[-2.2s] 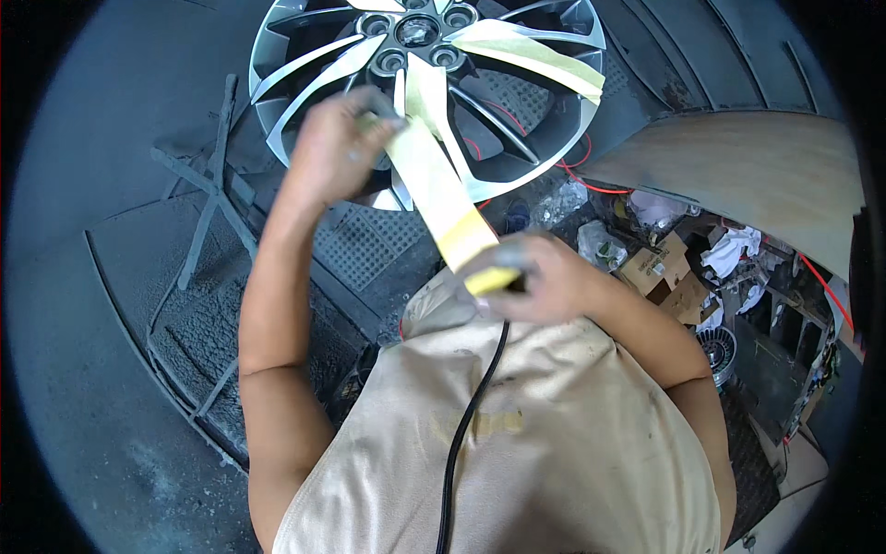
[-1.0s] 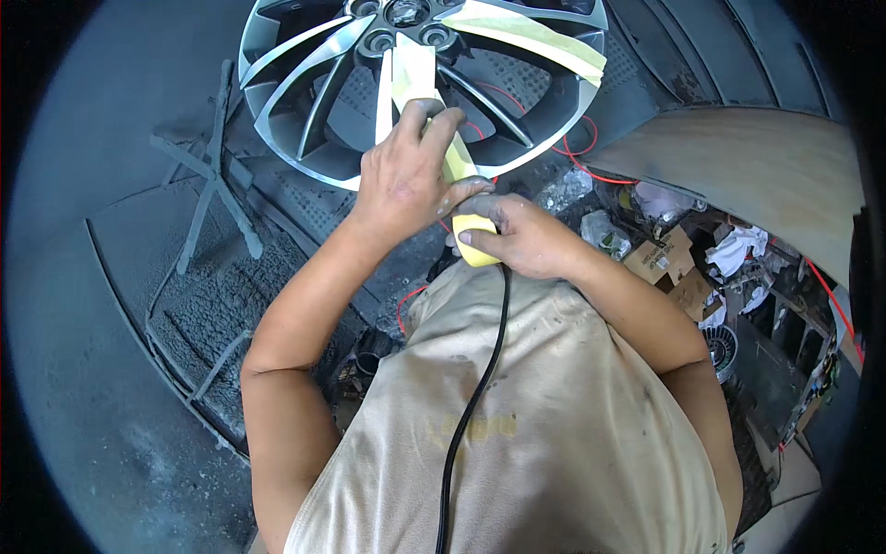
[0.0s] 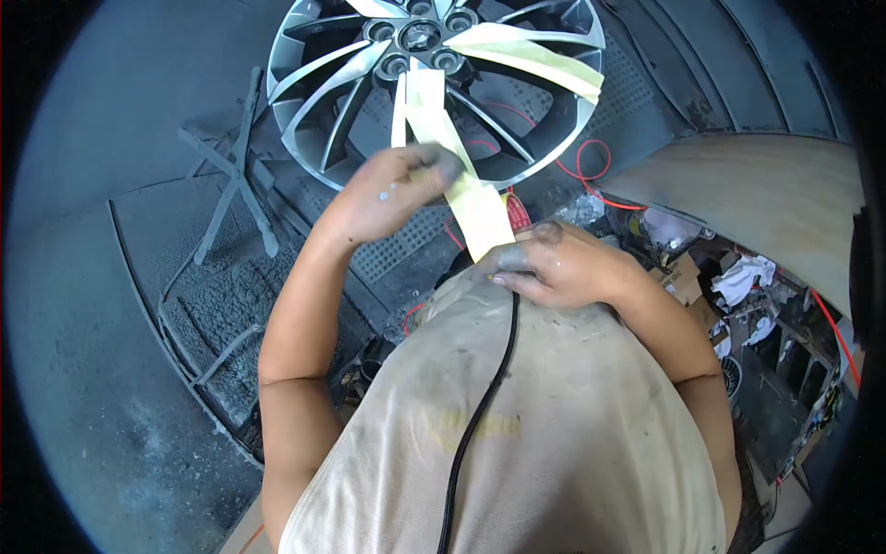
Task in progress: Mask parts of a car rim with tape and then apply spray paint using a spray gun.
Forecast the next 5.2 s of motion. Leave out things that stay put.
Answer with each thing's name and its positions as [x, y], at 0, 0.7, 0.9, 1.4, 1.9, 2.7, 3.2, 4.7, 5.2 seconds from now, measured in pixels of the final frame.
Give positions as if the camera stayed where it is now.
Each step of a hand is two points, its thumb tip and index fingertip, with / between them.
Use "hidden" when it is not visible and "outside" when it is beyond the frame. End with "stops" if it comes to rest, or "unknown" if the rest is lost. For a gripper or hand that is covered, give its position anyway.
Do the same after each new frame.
yellow masking tape roll: [509, 252] [528, 210] [533, 206] [509, 206] [480, 266] [659, 303] [771, 275] hidden hidden
left hand: [455, 194]/[441, 172] [394, 64]/[373, 60] [406, 62]/[383, 55] [444, 77]/[416, 72] [436, 84]/[414, 73] [535, 257]/[556, 254] [600, 280]/[609, 268] [534, 461]/[530, 458] [550, 432]/[547, 429]
right hand: [507, 281]/[484, 271] [518, 237]/[513, 202] [521, 228]/[516, 201] [496, 192]/[489, 176] [489, 320]/[476, 284] [672, 299]/[661, 301] [700, 269]/[698, 263] [547, 367]/[544, 354] [304, 433]/[312, 422]

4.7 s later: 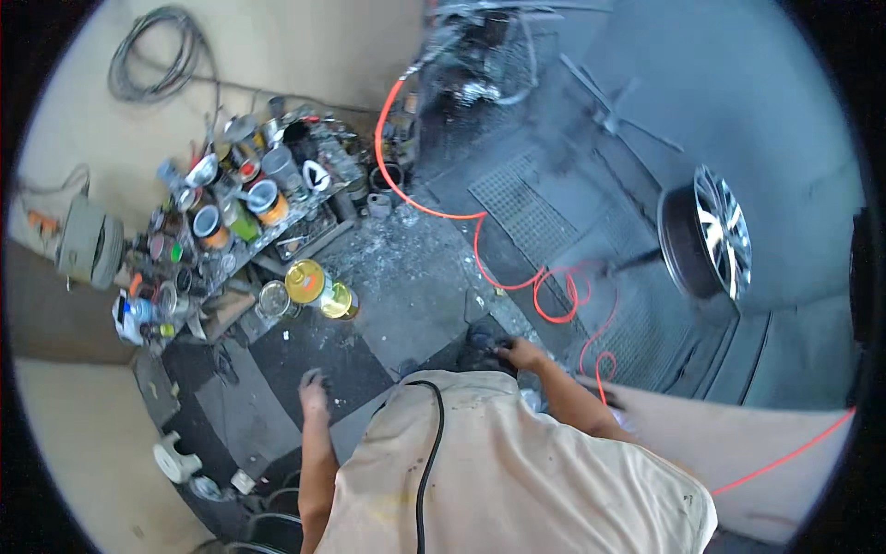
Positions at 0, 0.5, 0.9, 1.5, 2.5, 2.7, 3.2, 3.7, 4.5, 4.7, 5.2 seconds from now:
spray gun with black cup: [468, 58] [468, 58] [467, 47] [513, 69] [461, 278] [466, 304] [471, 339] [461, 302] [444, 301] [446, 295] [428, 276]
paint stirring stick: hidden hidden hidden hidden [176, 182] [176, 182] [199, 144] [185, 153] [157, 157] [142, 178] [157, 275]
left hand: [322, 376]/[323, 369] [379, 386]/[375, 382] [383, 387]/[382, 390] [357, 370]/[352, 369] [203, 164]/[199, 158] [217, 141]/[213, 135] [209, 145]/[206, 140] [197, 154]/[191, 154] [146, 152]/[144, 158] [123, 183]/[121, 188] [159, 279]/[151, 276]
right hand: [498, 348]/[501, 345] [480, 76]/[473, 89] [449, 35]/[453, 45] [487, 63]/[490, 75] [415, 297]/[417, 294] [417, 321]/[421, 315] [428, 350]/[432, 346] [414, 320]/[420, 321] [401, 319]/[406, 315] [405, 316]/[409, 311] [389, 300]/[395, 299]

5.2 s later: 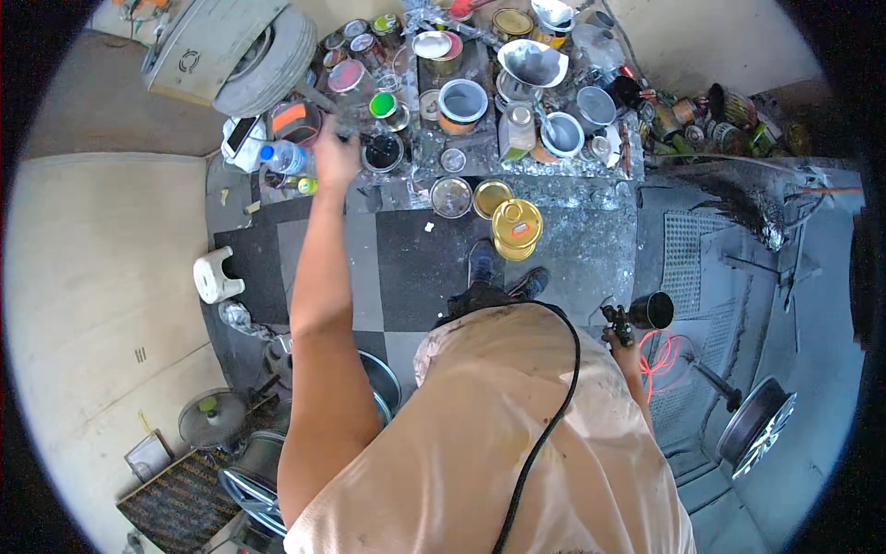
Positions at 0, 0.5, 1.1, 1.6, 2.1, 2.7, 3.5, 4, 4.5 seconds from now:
spray gun with black cup: [631, 317] [622, 313] [592, 308] [590, 318] [609, 334] [561, 249] [568, 265] [549, 265] [598, 282]
paint stirring stick: [343, 122] [338, 125] [329, 122] [322, 120] [310, 135] [385, 144] [643, 203] [538, 162] [348, 201]
clear cup of black paint: [382, 151] [382, 151] [382, 151] [365, 157] [355, 158] [482, 186] [659, 282] [615, 256] [402, 204]
left hand: [351, 133]/[336, 121] [347, 155]/[347, 147] [357, 160]/[352, 144] [389, 153]/[350, 153] [375, 169]/[336, 168] [460, 203]/[425, 141] [561, 265]/[629, 220] [555, 260]/[552, 179] [418, 216]/[372, 188]
right hand: [608, 333]/[609, 330] [598, 330]/[601, 324] [578, 333]/[579, 333] [573, 341]/[580, 328] [582, 351]/[594, 339] [563, 288]/[560, 261] [568, 307]/[561, 267] [551, 306]/[541, 269] [582, 311]/[584, 297]

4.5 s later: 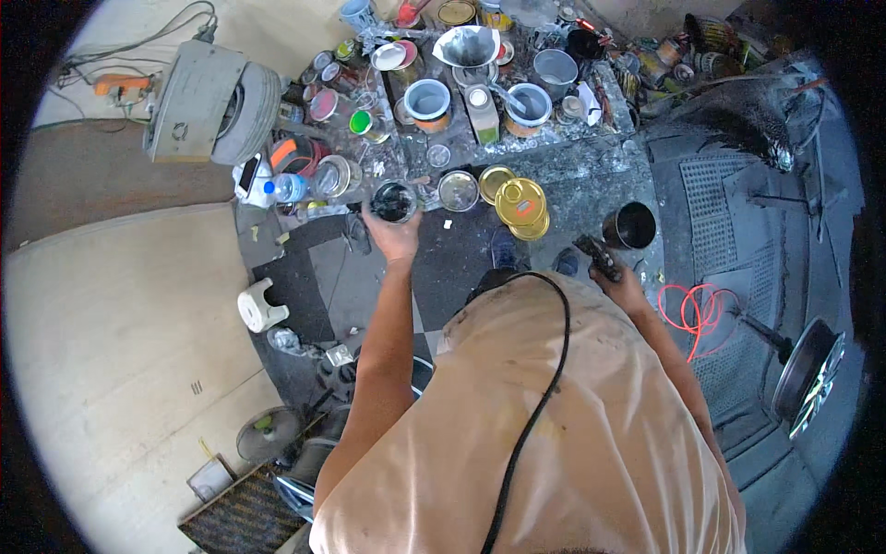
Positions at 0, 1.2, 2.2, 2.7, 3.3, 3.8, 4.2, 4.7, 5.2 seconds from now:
spray gun with black cup: [609, 247] [814, 303] [798, 389] [814, 400] [763, 458] [746, 480] [775, 472] [803, 439] [807, 433]
paint stirring stick: [346, 209] [359, 136] hidden hidden hidden hidden hidden hidden hidden
clear cup of black paint: [393, 202] [383, 159] hidden hidden hidden hidden hidden hidden hidden
left hand: [419, 211]/[372, 194] [486, 199]/[481, 184] [756, 369]/[753, 373] [777, 388]/[779, 396] [788, 404]/[784, 409] [810, 399]/[806, 404] [811, 398]/[806, 406] [812, 385]/[806, 394] [811, 384]/[806, 390]
right hand: [596, 279]/[598, 265] [799, 300]/[792, 304] [800, 373]/[801, 369] [815, 388]/[816, 387] [767, 445]/[766, 443] [751, 468]/[747, 466] [781, 456]/[775, 458] [812, 423]/[804, 427] [816, 417]/[808, 421]

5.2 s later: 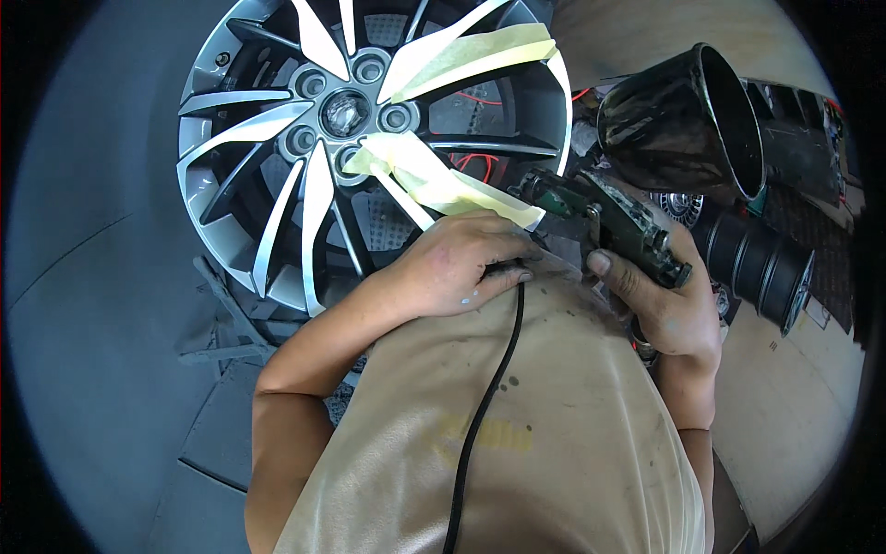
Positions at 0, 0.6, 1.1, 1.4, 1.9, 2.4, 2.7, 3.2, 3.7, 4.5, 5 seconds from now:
spray gun with black cup: [637, 208] [641, 204] [634, 204] [648, 209] [628, 203] [647, 208] [637, 210] [719, 170] [702, 189] [660, 159] [658, 155]
right hand: [595, 265]/[586, 205] [602, 252]/[597, 198] [595, 257]/[591, 199] [608, 253]/[603, 203] [590, 265]/[581, 200] [606, 260]/[602, 204] [600, 268]/[594, 200] [691, 184]/[687, 185] [674, 197]/[667, 197] [627, 185]/[621, 167] unknown

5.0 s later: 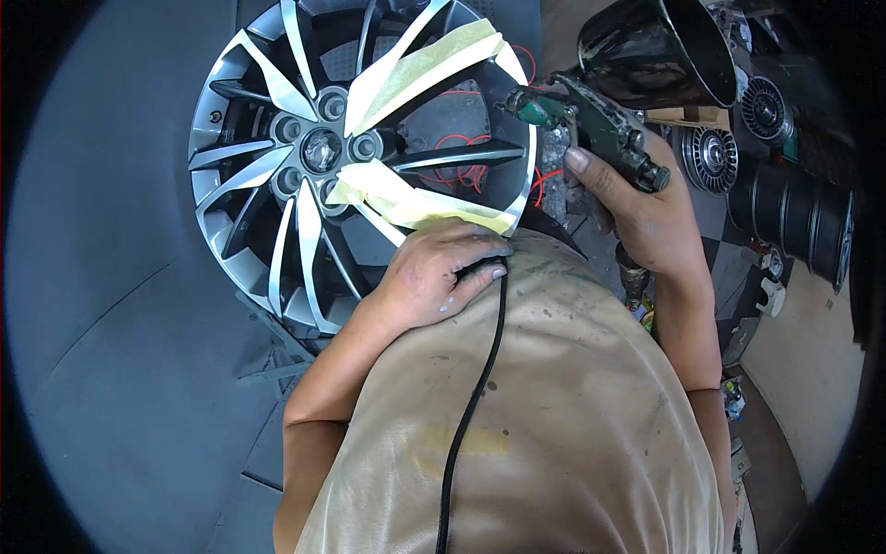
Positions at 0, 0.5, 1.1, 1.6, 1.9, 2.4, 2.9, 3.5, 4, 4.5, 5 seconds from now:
spray gun with black cup: [611, 116] [610, 113] [598, 117] [639, 126] [612, 109] [600, 179] [600, 247] [672, 352] [687, 376] [669, 398] [656, 395]

